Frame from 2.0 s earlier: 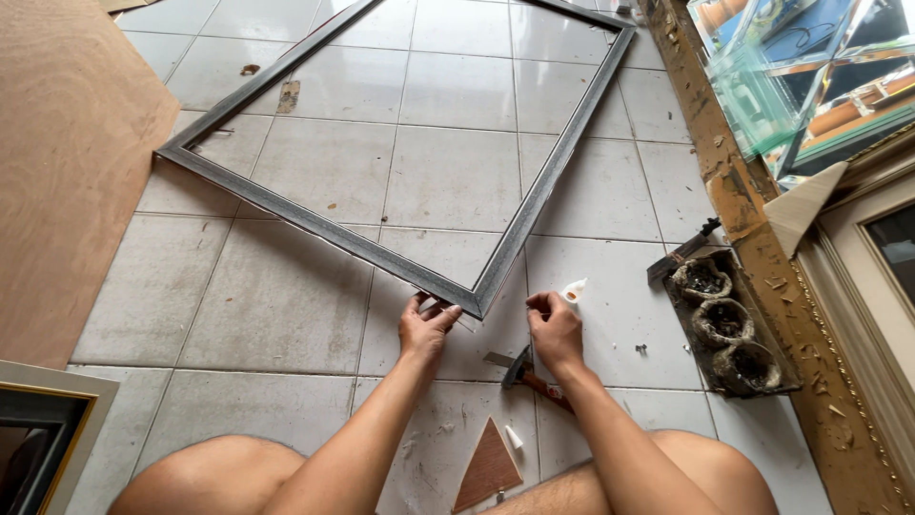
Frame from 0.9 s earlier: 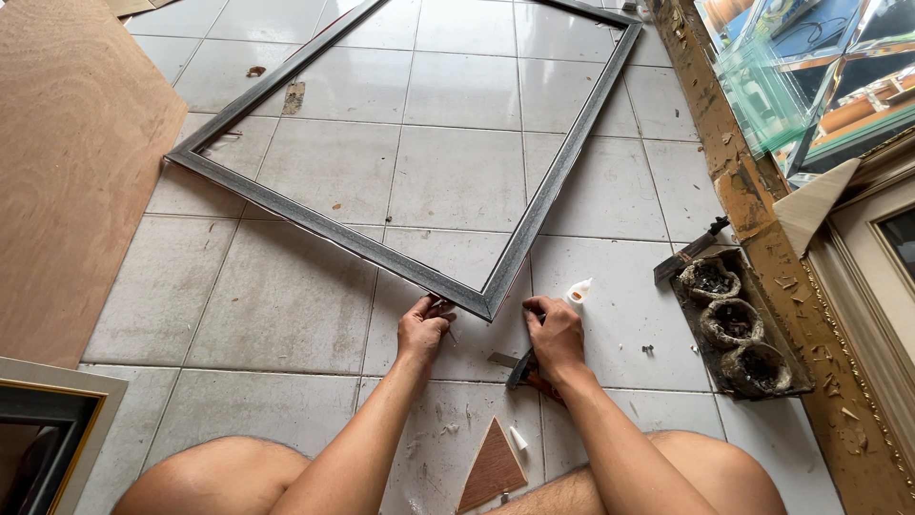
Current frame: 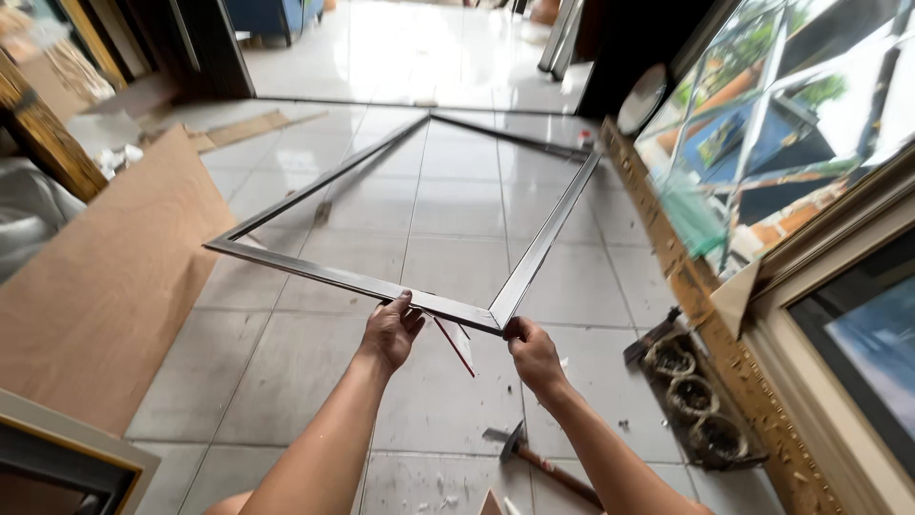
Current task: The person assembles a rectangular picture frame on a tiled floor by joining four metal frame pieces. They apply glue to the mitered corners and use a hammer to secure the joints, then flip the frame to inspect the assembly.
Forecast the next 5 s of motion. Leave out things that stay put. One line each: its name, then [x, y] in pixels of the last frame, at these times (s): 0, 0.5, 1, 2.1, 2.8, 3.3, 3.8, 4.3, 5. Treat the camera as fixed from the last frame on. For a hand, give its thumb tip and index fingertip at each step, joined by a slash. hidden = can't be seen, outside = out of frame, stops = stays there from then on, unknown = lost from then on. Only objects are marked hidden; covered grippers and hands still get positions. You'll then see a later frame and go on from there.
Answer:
rectangular picture frame: [426, 212] [404, 124] [418, 38] [432, 33] [432, 32] [428, 35] outside outside outside
left hand: [418, 290]/[405, 297] [468, 122]/[437, 138] outside outside outside outside outside outside outside
right hand: [515, 349]/[498, 340] [602, 223]/[600, 204] [776, 38]/outside [751, 101]/[789, 71] [681, 98]/[723, 105] [705, 45]/[726, 23] outside outside unknown

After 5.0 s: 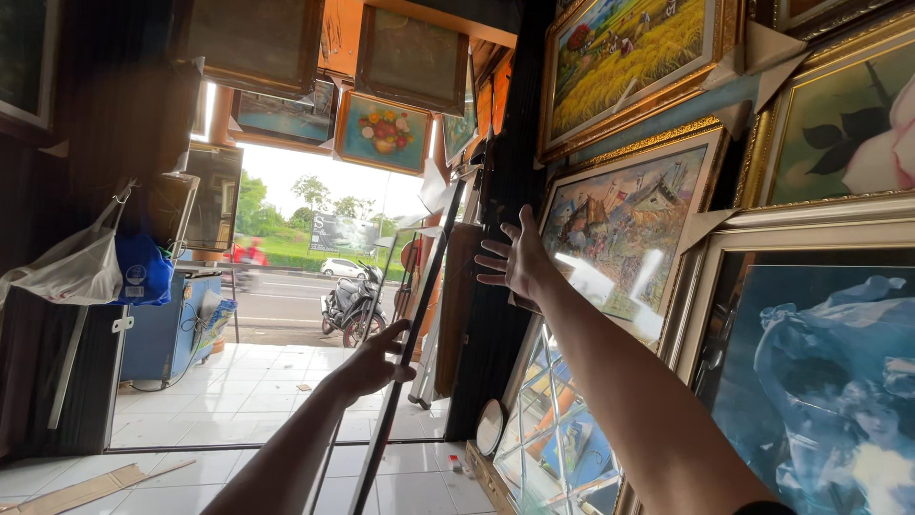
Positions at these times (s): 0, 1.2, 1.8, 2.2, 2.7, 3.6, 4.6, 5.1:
rectangular picture frame: [400, 358] outside outside outside outside outside stops
left hand: [420, 384]/[418, 329] outside/[382, 496] outside outside outside outside outside outside
right hand: [527, 202]/[506, 231] [493, 418]/[490, 416] outside outside outside outside outside outside

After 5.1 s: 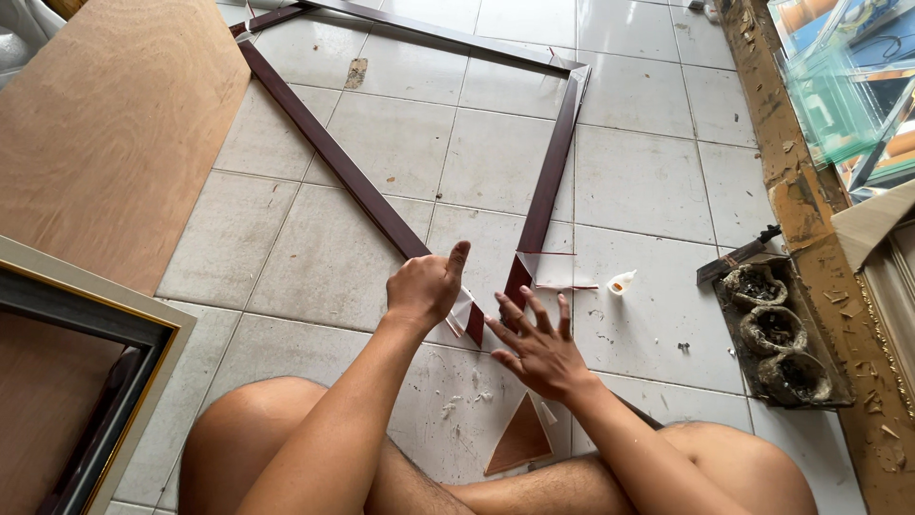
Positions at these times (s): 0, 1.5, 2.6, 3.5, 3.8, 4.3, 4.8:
rectangular picture frame: [426, 149] [495, 138] [504, 143] [494, 140] stops
left hand: [465, 250]/[454, 303] [482, 353]/[485, 306] [478, 342]/[495, 318] [476, 343]/[497, 320] [477, 342]/[502, 309] [472, 340]/[494, 317] [479, 339]/[504, 315]
right hand: [492, 359]/[491, 329] [504, 362]/[501, 317] [515, 357]/[506, 321] [512, 356]/[502, 322] stops

